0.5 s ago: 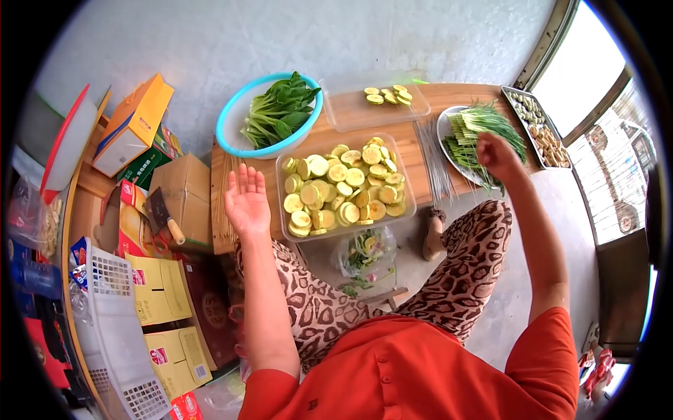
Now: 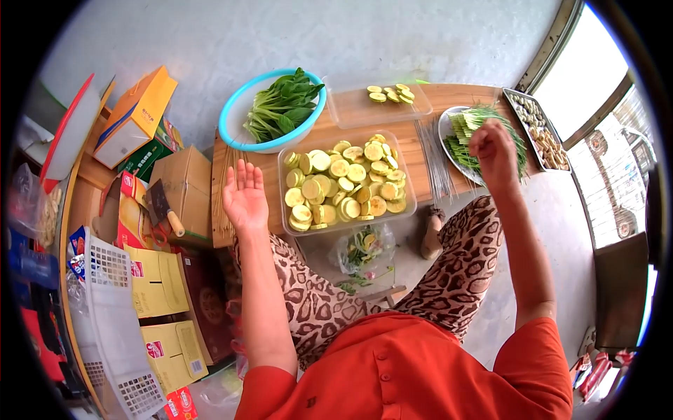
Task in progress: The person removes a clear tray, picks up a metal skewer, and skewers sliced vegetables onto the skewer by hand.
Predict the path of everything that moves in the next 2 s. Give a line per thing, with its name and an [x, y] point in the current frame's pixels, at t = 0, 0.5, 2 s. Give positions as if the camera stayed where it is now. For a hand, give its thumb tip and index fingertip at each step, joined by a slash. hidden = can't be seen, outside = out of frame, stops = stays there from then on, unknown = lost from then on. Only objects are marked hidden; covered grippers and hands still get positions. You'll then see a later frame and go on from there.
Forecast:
thin metal skewer: hidden [409, 150] [403, 184]
left hand: [231, 179]/[232, 169] [230, 178]/[233, 169] [197, 265]/[209, 253]
right hand: [489, 123]/[484, 126] [409, 163]/[401, 162] [417, 181]/[409, 185]

